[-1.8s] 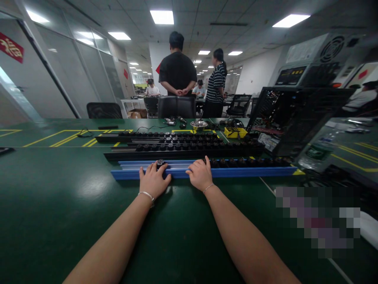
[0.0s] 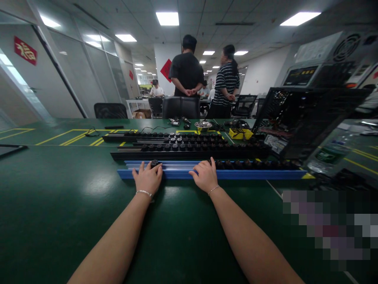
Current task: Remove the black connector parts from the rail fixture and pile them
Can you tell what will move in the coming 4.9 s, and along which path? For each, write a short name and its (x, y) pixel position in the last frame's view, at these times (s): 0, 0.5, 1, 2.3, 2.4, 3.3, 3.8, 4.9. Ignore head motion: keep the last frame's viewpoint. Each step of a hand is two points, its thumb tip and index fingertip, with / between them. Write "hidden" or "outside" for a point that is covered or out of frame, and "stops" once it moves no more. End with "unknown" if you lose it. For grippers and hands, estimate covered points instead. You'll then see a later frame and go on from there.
black connector part: (155, 163) (153, 163) (149, 163) (124, 162) (124, 162) (62, 177) stops
black connector part: hidden hidden hidden hidden hidden hidden (214, 164) (205, 164)
left hand: (161, 168)/(161, 165) (159, 167)/(160, 164) (155, 167)/(156, 163) (132, 166)/(134, 162) (131, 165)/(133, 162) (71, 175)/(73, 174) (165, 160)/(165, 151) (209, 179)/(210, 167)
right hand: (190, 171)/(193, 173) (192, 171)/(195, 173) (193, 170)/(195, 173) (193, 170)/(197, 172) (194, 170)/(197, 172) (194, 169)/(196, 173) (225, 164)/(221, 158) (214, 169)/(209, 165)

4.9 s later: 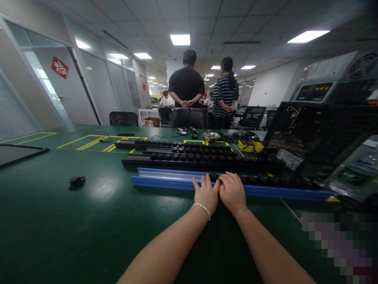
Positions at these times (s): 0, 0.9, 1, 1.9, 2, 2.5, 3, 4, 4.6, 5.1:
black connector part: (213, 177) (200, 176) (196, 175) (181, 174) (179, 174) (172, 174) (165, 173) (145, 172) (136, 170) (130, 170)
left hand: (218, 194)/(219, 180) (206, 191)/(205, 177) (202, 191)/(202, 177) (186, 188)/(186, 176) (184, 187)/(185, 175) (178, 185)/(178, 175) (171, 183)/(170, 174) (151, 180)/(152, 173) (142, 179)/(143, 172) (136, 178)/(136, 173)
right hand: (224, 184)/(217, 178) (213, 187)/(212, 183) stops

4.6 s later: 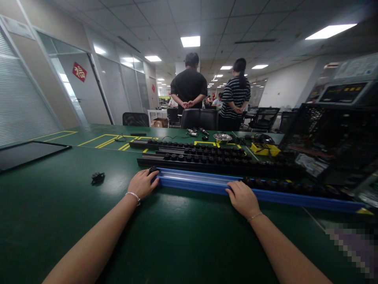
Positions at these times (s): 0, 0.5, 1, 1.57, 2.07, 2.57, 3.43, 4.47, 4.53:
black connector part: (152, 170) (147, 169) hidden hidden (104, 175) stops
black connector part: hidden hidden hidden hidden (247, 183) (243, 182) (242, 181) (226, 179) (224, 179)
right hand: (228, 188)/(227, 186) (227, 189)/(227, 187) (227, 189)/(227, 187) (227, 189)/(226, 186) (259, 188)/(253, 185) (260, 196)/(252, 188) (231, 205)/(228, 208) (240, 196)/(234, 188) (240, 196)/(235, 187)

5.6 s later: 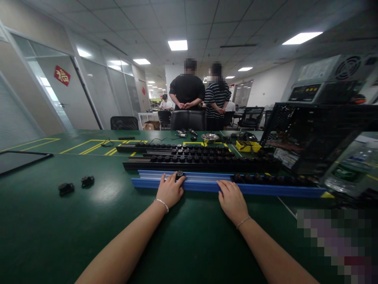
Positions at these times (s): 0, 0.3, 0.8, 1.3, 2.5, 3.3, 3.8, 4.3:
black connector part: (180, 175) (174, 175) (160, 174) (150, 174) (106, 176) (90, 175) (85, 180) (85, 180)
left hand: (181, 187)/(185, 178) (176, 187)/(179, 177) (165, 186)/(166, 176) (157, 184)/(156, 175) (117, 179)/(113, 176) (101, 175)/(96, 172) (168, 177)/(168, 167) (179, 192)/(181, 178)
right hand: (221, 191)/(217, 182) (222, 191)/(216, 182) (222, 192)/(217, 182) (223, 192)/(217, 182) (223, 192)/(218, 182) (225, 190)/(223, 180) (236, 189)/(238, 178) (231, 190)/(231, 177)

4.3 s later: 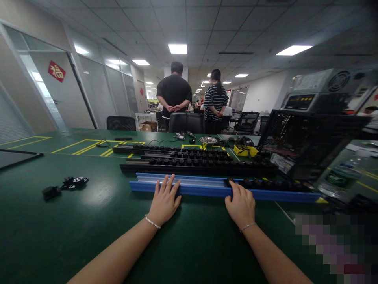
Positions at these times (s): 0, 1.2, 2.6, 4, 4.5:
black connector part: (229, 183) (217, 182) (210, 181) (188, 179) (177, 178)
left hand: (179, 196)/(181, 182) (186, 201)/(191, 187) (218, 200)/(216, 183) (196, 196)/(194, 181) (184, 194)/(183, 180)
right hand: (231, 195)/(231, 182) (223, 198)/(219, 183) (227, 197)/(223, 185) stops

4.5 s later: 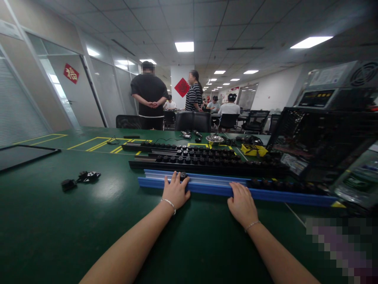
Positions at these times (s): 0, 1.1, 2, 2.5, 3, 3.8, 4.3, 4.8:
black connector part: (183, 176) (160, 174) (144, 173) (144, 172) (115, 175) (107, 178) stops
black connector part: hidden hidden hidden hidden (251, 183) (254, 182) (243, 183) (233, 182)
left hand: (189, 192)/(189, 178) (164, 185)/(165, 176) (148, 183)/(150, 174) (147, 183)/(150, 175) (120, 181)/(120, 174) (151, 171)/(148, 161) (184, 181)/(182, 172) (184, 182)/(183, 173)
right hand: (234, 196)/(230, 184) (234, 196)/(230, 184) (234, 196)/(231, 184) (230, 193)/(230, 185) (229, 191)/(230, 185) (241, 188)/(248, 178) (239, 188)/(244, 179) (231, 189)/(233, 178)

